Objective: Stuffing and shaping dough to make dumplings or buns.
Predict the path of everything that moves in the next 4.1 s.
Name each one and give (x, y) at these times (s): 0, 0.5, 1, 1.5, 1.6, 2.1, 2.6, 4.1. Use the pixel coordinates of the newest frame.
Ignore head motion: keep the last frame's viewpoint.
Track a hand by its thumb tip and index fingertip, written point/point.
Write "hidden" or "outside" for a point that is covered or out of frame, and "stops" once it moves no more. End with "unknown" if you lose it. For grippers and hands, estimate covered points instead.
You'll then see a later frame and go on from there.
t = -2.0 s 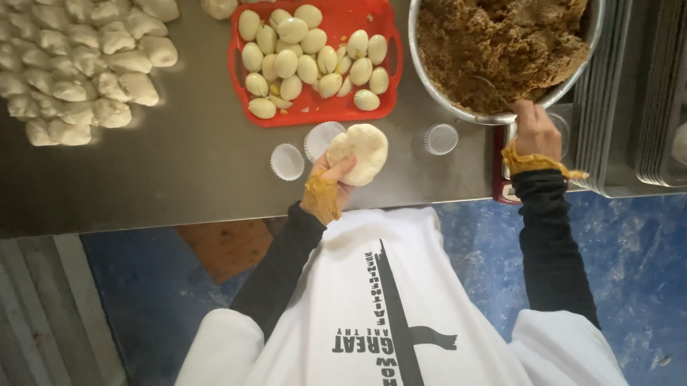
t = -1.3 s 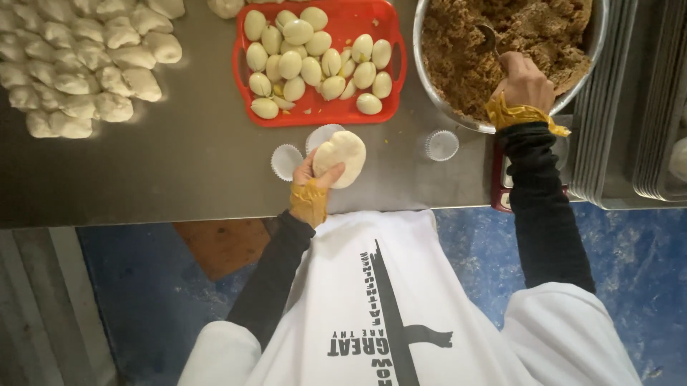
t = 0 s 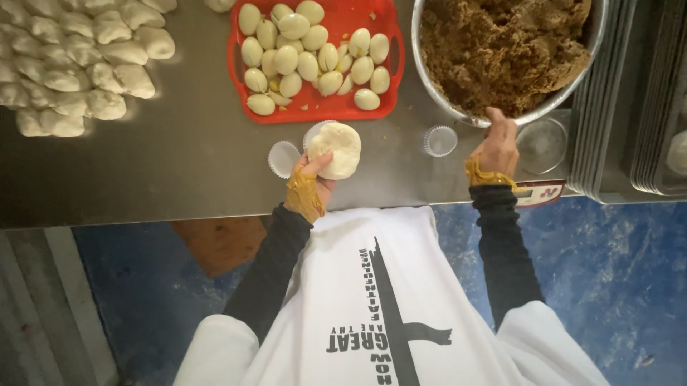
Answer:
flattened dough piece for a bun: (335, 150) (343, 151) (345, 151) (342, 150) (343, 151) (351, 148) (406, 104) (398, 102)
metal spoon: (485, 107) (493, 121) (492, 109) (468, 101) (469, 102) (473, 104) (493, 81) (454, 119)
scoop of brown meat filling: hidden hidden hidden hidden hidden (447, 91) (472, 53) (402, 102)
left hand: (328, 157)/(328, 141) (336, 156)/(337, 137) (337, 157)/(337, 137) (335, 156)/(335, 137) (334, 157)/(334, 138) (343, 152)/(344, 132) (383, 90)/(400, 82) (397, 105)/(389, 75)
right hand: (493, 133)/(490, 110) (493, 150)/(498, 128) (505, 142)/(500, 122) (482, 122)/(479, 105) (488, 121)/(481, 107) (510, 113)/(488, 103) (515, 107)/(506, 86) (483, 159)/(476, 134)

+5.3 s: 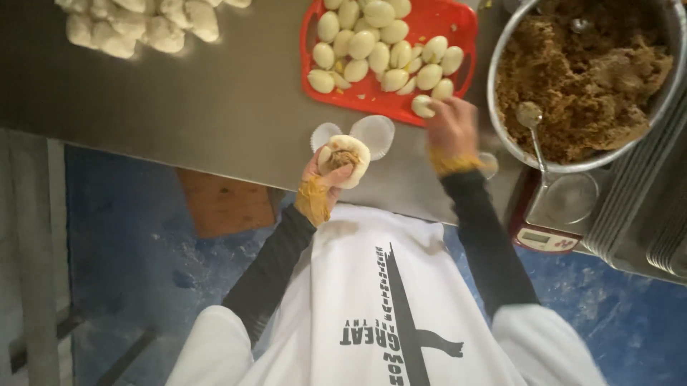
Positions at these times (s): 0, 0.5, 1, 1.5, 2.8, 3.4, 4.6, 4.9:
flattened dough piece for a bun: (345, 161) (307, 162) (302, 156) (307, 155) (365, 115) (372, 122) (378, 117) (379, 124)
boiled egg wedge: (339, 80) (341, 87) (343, 93) hidden (369, 102) (373, 110) (375, 116) (373, 120)
scoop of brown meat filling: (343, 160) (306, 162) (300, 156) (306, 155) (367, 122) (371, 129) hidden hidden
left hand: (348, 169)/(342, 146) (310, 170)/(302, 146) (306, 164)/(297, 138) (309, 164)/(302, 139) (352, 103)/(362, 91) (363, 109)/(371, 93) (365, 106)/(378, 90) (371, 126)/(376, 102)
right hand: (433, 121)/(434, 103) (338, 91)/(334, 73) (359, 105)/(353, 96) (343, 91)/(346, 79) (388, 100)/(388, 90) (385, 121)/(382, 100) (386, 132)/(383, 121) (408, 131)/(411, 113)

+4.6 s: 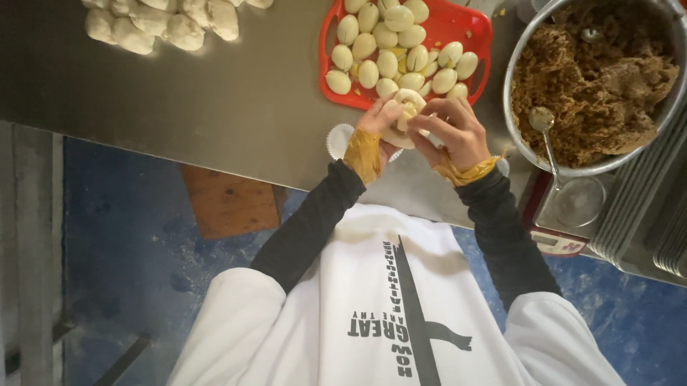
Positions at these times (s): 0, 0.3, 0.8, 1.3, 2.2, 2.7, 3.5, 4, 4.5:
flattened dough piece for a bun: (405, 118) (404, 125) (408, 138) (407, 137) (405, 135) (402, 137) (401, 125) (400, 122) (400, 128)
boiled egg wedge: (407, 115) (401, 121) (405, 132) (402, 135) hidden hidden hidden hidden hidden
left hand: (391, 108)/(403, 93) (397, 127)/(401, 104) (412, 149)/(410, 113) (410, 145)/(407, 111) (407, 137)/(413, 111) (401, 145)/(400, 90) (398, 128)/(398, 105) (396, 130)/(408, 104) (370, 106)/(404, 103)
right hand: (413, 133)/(412, 121) (432, 133)/(436, 115) (431, 152)/(435, 133) (429, 144)/(434, 135) (421, 138)/(423, 120) (413, 141)/(417, 127) (417, 133)/(428, 124) (413, 135)/(421, 123) (408, 139)/(418, 133)

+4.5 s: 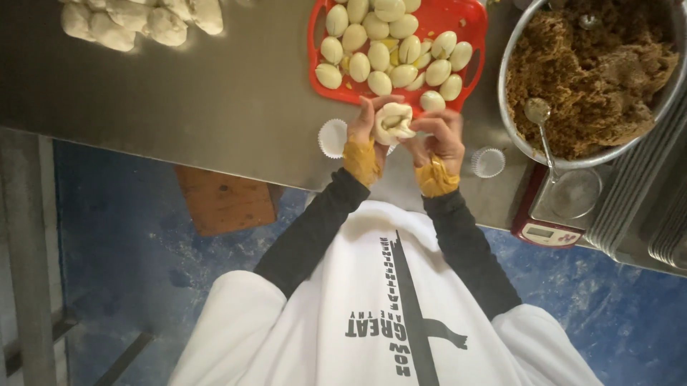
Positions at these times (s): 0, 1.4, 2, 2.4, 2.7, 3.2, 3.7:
flattened dough piece for a bun: (393, 123) (391, 126) (389, 140) (397, 122) (389, 138) (374, 169) (394, 154)
left hand: (361, 101)/(397, 96) (354, 84)/(400, 107) (396, 83)/(409, 129) (381, 95)/(418, 103) (369, 93)/(407, 127) (349, 135)/(385, 151) (312, 147)/(331, 155)
right hand: (402, 135)/(412, 128) (401, 140)/(410, 123) (398, 156)/(397, 141) (418, 138)/(423, 126) (395, 146)/(407, 132) (384, 177)/(377, 151) (404, 159)/(405, 138)

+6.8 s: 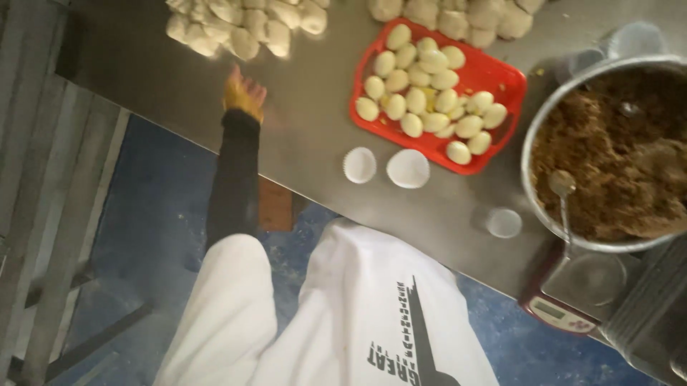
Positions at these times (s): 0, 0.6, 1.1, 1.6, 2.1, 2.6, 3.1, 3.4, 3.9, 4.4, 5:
flattened dough piece for a bun: (244, 44) (265, 78) (351, 137) (373, 152) (394, 167) (399, 171) (414, 156) (412, 156) (405, 163) (411, 166) (413, 160)
left hand: (234, 67)/(244, 74) (263, 71)/(263, 68) (360, 140)/(380, 125) (370, 131)/(418, 128) (365, 121)/(424, 130) (378, 133)/(429, 136) (401, 156)/(441, 118) (409, 152)/(433, 134) (403, 162)/(421, 142) (402, 140)/(443, 143) (369, 116)/(435, 137)

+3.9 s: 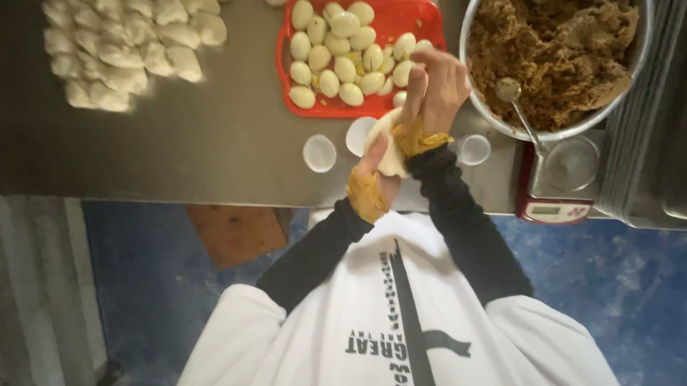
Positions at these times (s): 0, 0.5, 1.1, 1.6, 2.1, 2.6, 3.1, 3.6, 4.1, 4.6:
metal spoon: (522, 115) (522, 115) (522, 115) (522, 115) (506, 108) (548, 68) (525, 82) (532, 89) (514, 97) (514, 83)
flattened dough piece for a bun: (388, 144) (393, 145) (393, 137) (396, 147) (357, 157) (353, 164) (350, 157) (346, 153) (362, 144) (451, 80)
left hand: (385, 143)/(394, 117) (375, 122)/(416, 110) (335, 112)/(406, 107) (390, 142)/(399, 131) (356, 153)/(361, 145) (349, 156)/(354, 150) (345, 153)/(347, 145) (342, 153)/(343, 141) (363, 148)/(360, 131) (456, 87)/(448, 61)
right hand: (422, 68)/(416, 58) (411, 92)/(421, 72) (437, 86)/(432, 56) (406, 143)/(414, 127) (516, 141)/(520, 125) (553, 95)/(552, 80) (530, 100)/(527, 83) (536, 100)/(531, 87) (520, 116)/(520, 102) (518, 111)/(519, 98)

